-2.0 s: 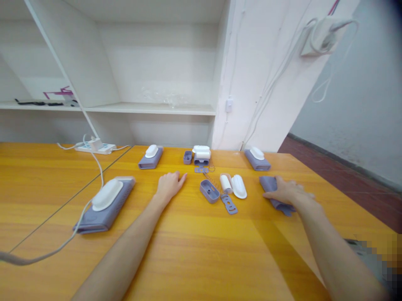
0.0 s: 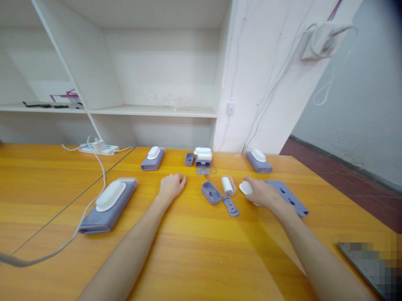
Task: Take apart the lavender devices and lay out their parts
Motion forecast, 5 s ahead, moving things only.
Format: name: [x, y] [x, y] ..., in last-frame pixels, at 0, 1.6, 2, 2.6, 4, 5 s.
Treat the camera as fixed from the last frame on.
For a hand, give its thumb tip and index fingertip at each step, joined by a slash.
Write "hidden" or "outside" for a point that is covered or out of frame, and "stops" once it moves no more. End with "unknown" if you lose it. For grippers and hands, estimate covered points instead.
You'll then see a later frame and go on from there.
white oval brush: [248, 191] [278, 183] stops
white roller with clear cover: [228, 186] [228, 186] [228, 186] [227, 184] [257, 191] [285, 190]
right hand: [249, 194]/[245, 180] [267, 183]/[276, 174] [270, 184]/[273, 175] [231, 186]/[232, 186] [266, 194]/[253, 186] [278, 184]/[269, 176]

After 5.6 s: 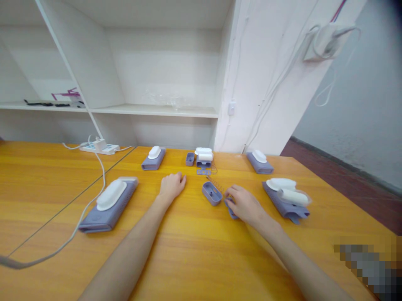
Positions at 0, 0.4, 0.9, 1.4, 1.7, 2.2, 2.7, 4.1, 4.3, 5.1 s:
metal spring: [217, 186] [250, 188] [267, 199] stops
lavender oval cup: [212, 193] [212, 193] [212, 193] [212, 192] [223, 191] [243, 186] [251, 187] [311, 204] stops
lavender slotted plate: [231, 210] [231, 210] [231, 210] [231, 210] [231, 210] [231, 210] [231, 210] [231, 210] [231, 210] [257, 233]
right hand: [229, 198]/[226, 198] [257, 201]/[255, 200] [242, 199]/[243, 196] [216, 202]/[216, 204] [227, 199]/[227, 202] [244, 192]/[245, 195] [251, 191]/[255, 198] [321, 201]/[318, 193] [322, 185]/[322, 179] [257, 257]/[252, 236]

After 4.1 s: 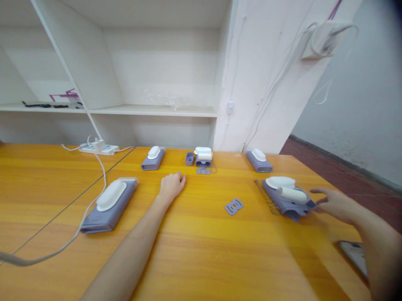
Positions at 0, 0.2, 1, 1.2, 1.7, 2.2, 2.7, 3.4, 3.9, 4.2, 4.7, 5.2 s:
lavender slotted plate: [234, 207] [234, 207] [256, 231] [283, 234] [290, 231] [297, 228] [302, 228] stops
lavender device body: [259, 163] [259, 163] [259, 163] [259, 163] [259, 163] [259, 163] [259, 163] [259, 161] [259, 161] [258, 161] [251, 162] [242, 165]
white oval brush: [259, 155] [259, 155] [259, 155] [259, 155] [259, 155] [259, 155] [259, 155] [259, 155] [259, 155] [258, 154] [249, 156] [244, 159]
right hand: [319, 199]/[316, 190] [320, 182]/[320, 176] [257, 255]/[252, 234] [286, 254]/[279, 235] unknown

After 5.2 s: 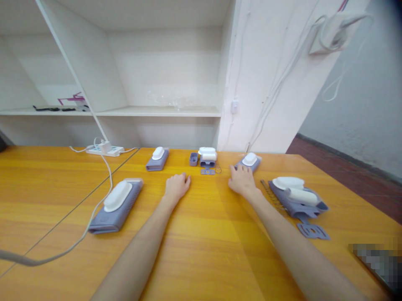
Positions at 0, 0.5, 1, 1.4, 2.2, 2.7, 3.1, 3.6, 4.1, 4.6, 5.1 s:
lavender device body: [248, 165] [242, 171] [240, 173] [237, 177] [219, 187] [214, 187] [213, 189] [213, 190] [212, 190] [209, 185] [208, 185]
white oval brush: [249, 159] [243, 165] [241, 167] [239, 171] [221, 179] [212, 180] [212, 182] [211, 184] [210, 183] [207, 178] [205, 178]
white roller: hidden hidden hidden hidden hidden [230, 190] [230, 191] [229, 192] [228, 193] [227, 185] [225, 183]
left hand: [190, 177]/[184, 181] [190, 177]/[184, 181] [190, 177]/[185, 181] [196, 179]/[190, 182] [210, 194]/[212, 182] [214, 196]/[202, 181] [215, 198]/[202, 182] [214, 200]/[202, 183] [212, 200]/[204, 177] [208, 195]/[201, 176] [207, 194]/[199, 174]
right hand: [233, 178]/[233, 169] [230, 188]/[227, 178] [229, 190]/[227, 179] [227, 193]/[223, 181] [226, 191]/[227, 173] [223, 195]/[223, 180] [220, 200]/[224, 179] [218, 203]/[222, 183] [217, 204]/[223, 182] [221, 197]/[227, 178] [219, 199]/[228, 175]

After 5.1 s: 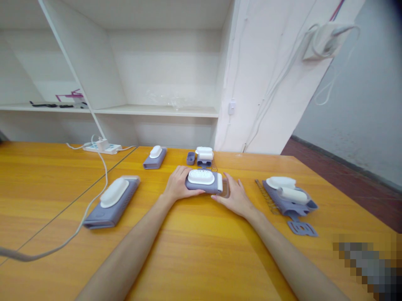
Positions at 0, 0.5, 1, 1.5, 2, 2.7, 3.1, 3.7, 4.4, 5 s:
white roller: [220, 181] [222, 186] [222, 190] [222, 186] [222, 190] [228, 186] [226, 190] [224, 193] hidden hidden
left hand: [202, 191]/[195, 172] [202, 195]/[197, 171] [201, 197]/[197, 172] [202, 195]/[196, 171] [201, 198]/[197, 172] [202, 191]/[194, 168] [202, 191]/[194, 168] [202, 194]/[195, 171] [204, 196]/[200, 170] [211, 191]/[200, 169]
right hand: [214, 197]/[224, 173] [214, 197]/[220, 179] [214, 200]/[222, 185] [211, 196]/[221, 178] [212, 199]/[223, 186] [225, 183]/[227, 177] [224, 185]/[223, 181] [213, 197]/[225, 170] [208, 198]/[216, 179] [209, 196]/[215, 180]

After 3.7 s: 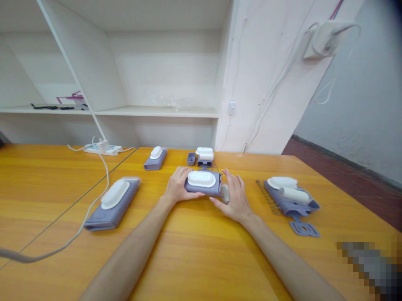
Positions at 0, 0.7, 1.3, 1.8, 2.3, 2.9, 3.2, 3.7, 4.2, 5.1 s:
white oval brush: [202, 178] [202, 184] [202, 182] [200, 183] [200, 181] [200, 182] [199, 183] [199, 183] [199, 183] [189, 176]
left hand: [202, 194]/[196, 171] [205, 197]/[201, 171] [212, 192]/[200, 170] [207, 187]/[199, 172] [208, 183]/[198, 174] [208, 187]/[201, 177] [205, 185]/[201, 178] [206, 187]/[198, 174] [208, 187]/[200, 172] [188, 169]/[180, 166]
right hand: [213, 198]/[226, 171] [209, 199]/[217, 179] [210, 196]/[216, 180] [207, 199]/[215, 183] stops

